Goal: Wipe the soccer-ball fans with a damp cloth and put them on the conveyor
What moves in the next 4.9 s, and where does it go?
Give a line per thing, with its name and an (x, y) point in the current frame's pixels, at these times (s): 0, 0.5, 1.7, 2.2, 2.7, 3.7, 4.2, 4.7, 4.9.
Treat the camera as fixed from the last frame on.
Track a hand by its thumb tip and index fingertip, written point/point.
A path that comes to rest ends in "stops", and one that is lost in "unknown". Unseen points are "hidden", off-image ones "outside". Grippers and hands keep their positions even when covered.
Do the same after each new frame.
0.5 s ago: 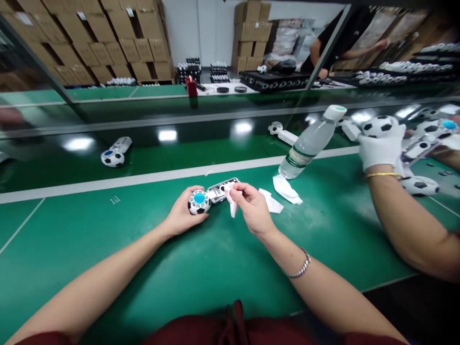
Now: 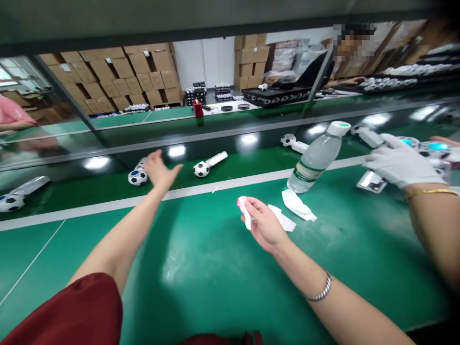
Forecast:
soccer-ball fan: (139, 174) (160, 181) (225, 224) (225, 226) (226, 226) (202, 171) (222, 170) stops
soccer-ball fan: (21, 196) (21, 196) (21, 196) (21, 196) (21, 196) (21, 196) (113, 173) (156, 196) (188, 212)
small white wiping cloth: (245, 211) (245, 207) (219, 229) (213, 229) (226, 227) (237, 214) (249, 203) (244, 206) (240, 214)
left hand: (182, 166)/(162, 154) (170, 193)/(158, 184) (221, 241)/(217, 220) (222, 242)/(217, 221) (222, 242)/(217, 220) (207, 186)/(198, 172) (130, 174)/(101, 175) unknown
right hand: (243, 202)/(241, 202) (245, 199)/(242, 199) (218, 229)/(216, 227) (217, 232)/(213, 229) (222, 221)/(221, 220) (238, 206)/(238, 205) (249, 195)/(247, 196) (243, 199)/(242, 199) (238, 205)/(238, 205)

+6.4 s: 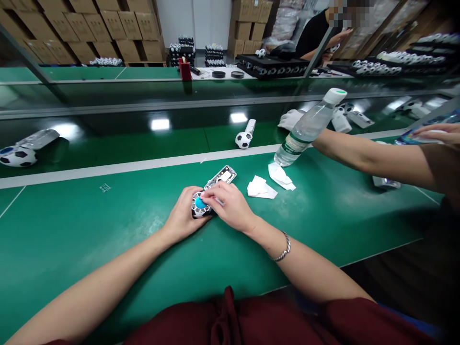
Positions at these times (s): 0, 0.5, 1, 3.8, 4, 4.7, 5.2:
soccer-ball fan: (212, 193) (212, 193) (213, 191) (280, 123) stops
small white wiping cloth: (207, 199) (216, 196) (203, 201) (334, 105) (346, 106) (324, 90) (303, 109)
clear plastic bottle with green label: (306, 130) (306, 130) (306, 130) (342, 129) (297, 137) (306, 137) (308, 135)
left hand: (209, 214)/(203, 192) (209, 215)/(203, 191) (209, 214)/(204, 193) (193, 161)/(175, 148) (189, 160)/(172, 146) unknown
right hand: (204, 201)/(201, 200) (213, 192)/(210, 190) (203, 203)/(199, 204) (352, 105)/(335, 114) (373, 97)/(362, 101) (333, 98)/(339, 88) unknown

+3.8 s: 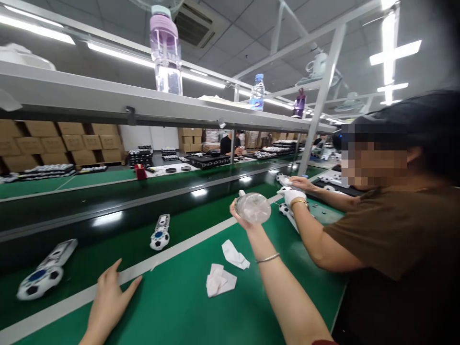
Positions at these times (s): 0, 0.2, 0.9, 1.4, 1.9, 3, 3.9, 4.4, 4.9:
soccer-ball fan: (47, 271) (47, 271) hidden hidden hidden (144, 324) (146, 322) (145, 244) (177, 220)
soccer-ball fan: hidden hidden hidden hidden hidden (64, 272) (64, 272) (64, 272) (87, 258)
small white wiping cloth: (241, 196) (246, 195) (231, 189) (220, 206) (203, 234) (147, 328) (158, 309) (179, 279) (183, 273)
clear plastic bottle with green label: (253, 208) (231, 219) (235, 218) stops
right hand: (249, 195)/(244, 200) (255, 191)/(252, 192) (237, 193)/(238, 187) unknown

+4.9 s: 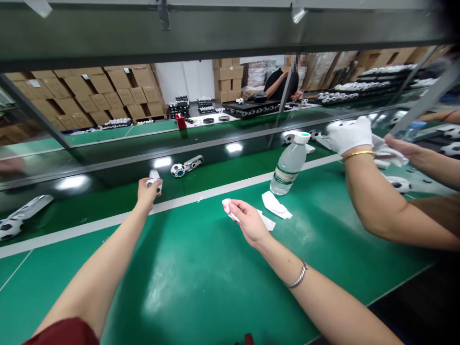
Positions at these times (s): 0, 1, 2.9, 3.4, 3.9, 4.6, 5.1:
soccer-ball fan: (154, 182) (207, 235) (178, 181) (195, 178) stops
soccer-ball fan: (22, 218) (22, 218) (22, 218) (60, 198) (57, 243) (200, 245) (201, 244)
small white wiping cloth: (229, 208) (200, 237) hidden hidden (222, 225) (194, 252) (195, 246)
left hand: (163, 181)/(156, 179) (192, 233)/(203, 235) (160, 181)/(155, 182) (117, 203)/(106, 197) (163, 226)/(151, 209) (206, 260)/(198, 237) (207, 260)/(198, 237)
right hand: (231, 205)/(226, 206) (203, 240)/(200, 238) unknown

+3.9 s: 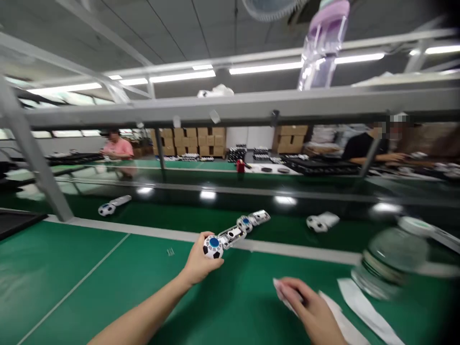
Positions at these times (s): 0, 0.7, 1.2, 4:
soccer-ball fan: (221, 242) (271, 299) (271, 299) (243, 214)
soccer-ball fan: (113, 205) (113, 205) (113, 205) (222, 265)
small white wiping cloth: (282, 292) (251, 306) (252, 300) (282, 287)
left hand: (221, 259)/(213, 237) (256, 329)/(250, 292) (257, 329)/(250, 291) (241, 296)/(231, 268)
right hand: (282, 289)/(277, 289) (256, 313)/(246, 305) (259, 308)/(250, 302) (278, 283)/(274, 276)

